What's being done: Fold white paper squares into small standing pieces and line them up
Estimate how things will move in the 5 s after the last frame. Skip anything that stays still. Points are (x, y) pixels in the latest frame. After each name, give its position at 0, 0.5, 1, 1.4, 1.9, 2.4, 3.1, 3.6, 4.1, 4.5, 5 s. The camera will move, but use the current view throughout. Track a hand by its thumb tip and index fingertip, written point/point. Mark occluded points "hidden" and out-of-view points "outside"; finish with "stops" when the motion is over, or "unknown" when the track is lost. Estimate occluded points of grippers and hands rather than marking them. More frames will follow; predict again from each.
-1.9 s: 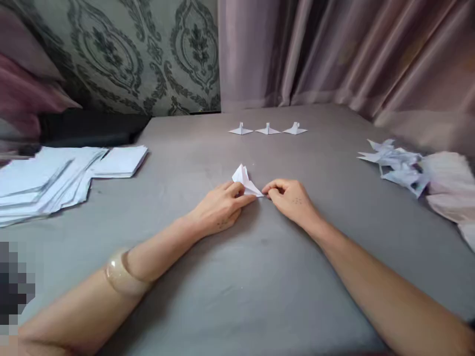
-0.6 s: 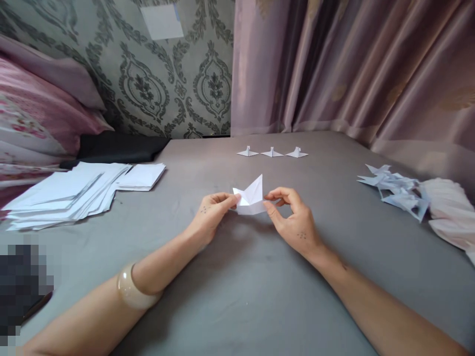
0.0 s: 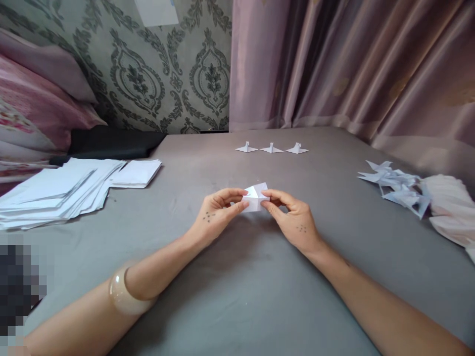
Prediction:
folded white paper piece: (255, 198) (254, 202) (254, 211) (253, 212) (253, 213) (246, 202) (225, 180) (224, 178) stops
left hand: (250, 203)/(248, 195) (251, 203)/(253, 201) (254, 209)/(248, 209) (253, 204)/(246, 208) (254, 207)/(249, 197) (245, 197)/(239, 197) (227, 184)/(223, 183) (228, 181)/(229, 183) (223, 178)/(219, 177) (221, 177)/(221, 175) (219, 177)/(222, 178)
right hand: (264, 202)/(261, 194) (260, 206)/(257, 200) (259, 208)/(255, 208) (258, 208)/(255, 205) (256, 211)/(254, 204) (251, 214)/(254, 198) (222, 173)/(222, 177) (228, 176)/(230, 176) (225, 178)/(225, 180) stops

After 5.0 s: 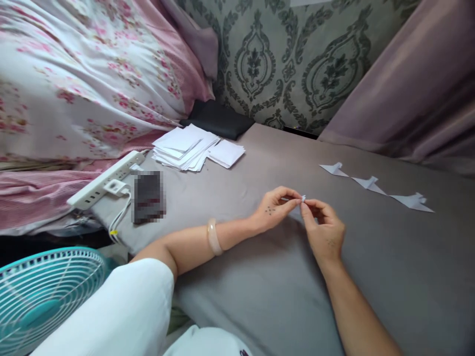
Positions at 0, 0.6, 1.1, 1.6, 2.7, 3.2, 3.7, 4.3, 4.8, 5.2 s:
folded white paper piece: (303, 200) (300, 201) (301, 206) (301, 210) (295, 209) (299, 205) (300, 204) (301, 205) stops
left hand: (301, 201)/(302, 202) (302, 202)/(302, 203) (306, 204)/(301, 204) (306, 206)/(300, 205) (302, 199)/(295, 202) (302, 195)/(298, 205) (301, 203)/(298, 210) (307, 211)/(297, 213) (305, 212)/(294, 214) (306, 216)/(297, 215)
right hand: (303, 205)/(305, 202) (303, 206)/(302, 205) (305, 206)/(303, 206) (307, 211)/(302, 207) (298, 207)/(295, 211) (305, 204)/(301, 206) (307, 204)/(300, 207) stops

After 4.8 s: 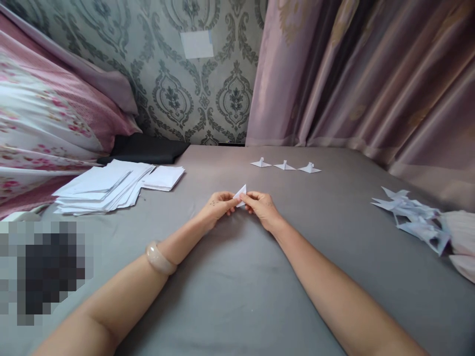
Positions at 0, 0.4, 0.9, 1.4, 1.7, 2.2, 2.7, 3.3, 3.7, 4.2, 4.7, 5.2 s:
folded white paper piece: (241, 196) (241, 196) (241, 196) (241, 196) (242, 196) (239, 199) (241, 205) stops
left hand: (244, 198)/(239, 205) (246, 201)/(241, 205) (245, 201)/(241, 205) (245, 200)/(240, 205) (243, 197)/(242, 204) (233, 198)/(235, 195) (234, 208)/(240, 203) (237, 203)/(237, 207) (236, 203)/(236, 207) (235, 205)/(240, 208) (228, 217)/(235, 217) (235, 203)/(235, 206)
right hand: (240, 194)/(239, 200) (240, 194)/(240, 200) (240, 196)/(240, 201) (240, 195)/(240, 202) (241, 196)/(238, 200) (247, 199)/(237, 199) (249, 208)/(242, 204) (248, 203)/(245, 207) stops

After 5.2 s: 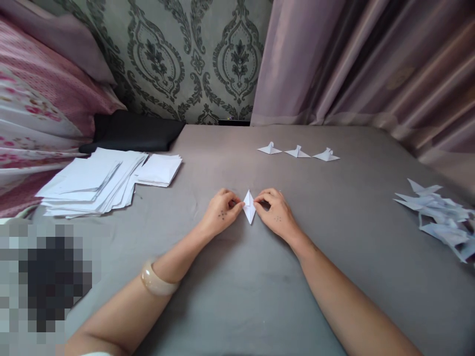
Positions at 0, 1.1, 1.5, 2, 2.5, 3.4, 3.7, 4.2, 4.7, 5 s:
folded white paper piece: (249, 207) (249, 194) (248, 201) (247, 207) stops
left hand: (242, 204)/(242, 207) (251, 201)/(250, 197) (240, 202)/(242, 204) (238, 214)/(246, 207) (238, 215)/(247, 213) (241, 212)/(247, 209) (242, 212)/(246, 208) (240, 205)/(242, 207) stops
right hand: (257, 203)/(254, 204) (254, 198)/(258, 196) (259, 201)/(250, 197) (261, 212)/(247, 200) (261, 210)/(247, 192) (255, 212)/(248, 205) (256, 207)/(251, 208) (255, 204)/(252, 207) stops

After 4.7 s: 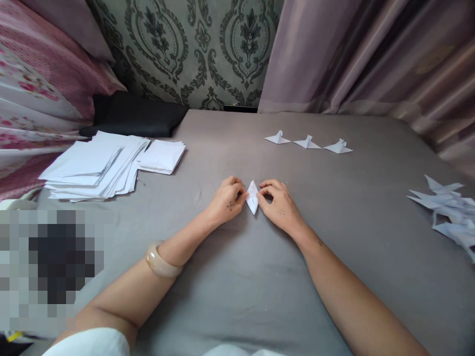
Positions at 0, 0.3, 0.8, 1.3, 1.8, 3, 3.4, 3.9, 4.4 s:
folded white paper piece: (252, 197) (253, 196) (253, 197) (253, 197) (251, 197) (255, 196) (255, 198) (253, 199) (251, 184)
left hand: (247, 195)/(246, 199) (248, 195)/(245, 198) (246, 195)/(246, 194) (248, 209)/(249, 207) (236, 207)/(242, 210) (247, 208)/(253, 201) (245, 208)/(254, 197) (242, 196)/(249, 193) (251, 187)/(245, 190)
right hand: (260, 194)/(258, 198) (260, 194)/(258, 199) (259, 194)/(260, 197) (259, 200)/(247, 199) (260, 207)/(251, 203) (267, 200)/(254, 201) (273, 196)/(261, 194) (266, 199)/(258, 197) (270, 192)/(264, 184)

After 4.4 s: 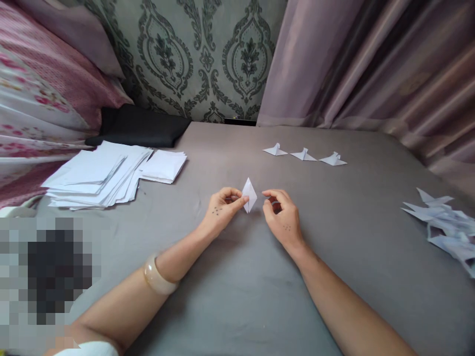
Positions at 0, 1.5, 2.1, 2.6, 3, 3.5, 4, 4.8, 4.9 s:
folded white paper piece: (249, 195) (254, 197) (253, 203) (252, 205) (252, 206) (250, 206) (244, 195) (249, 198) (252, 200)
left hand: (250, 198)/(244, 200) (252, 196)/(252, 200) (255, 204)/(251, 205) (255, 206)/(255, 199) (255, 203)/(250, 202) (255, 203)/(253, 202) (246, 193)/(245, 196) (252, 199)/(253, 196) (255, 202)/(256, 199)
right hand: (268, 203)/(262, 195) (258, 200)/(254, 200) (255, 204)/(255, 203) (254, 206)/(253, 205) (255, 205)/(254, 203) (253, 205)/(254, 202) (243, 211)/(245, 216) (259, 202)/(255, 198) (259, 201)/(256, 197)

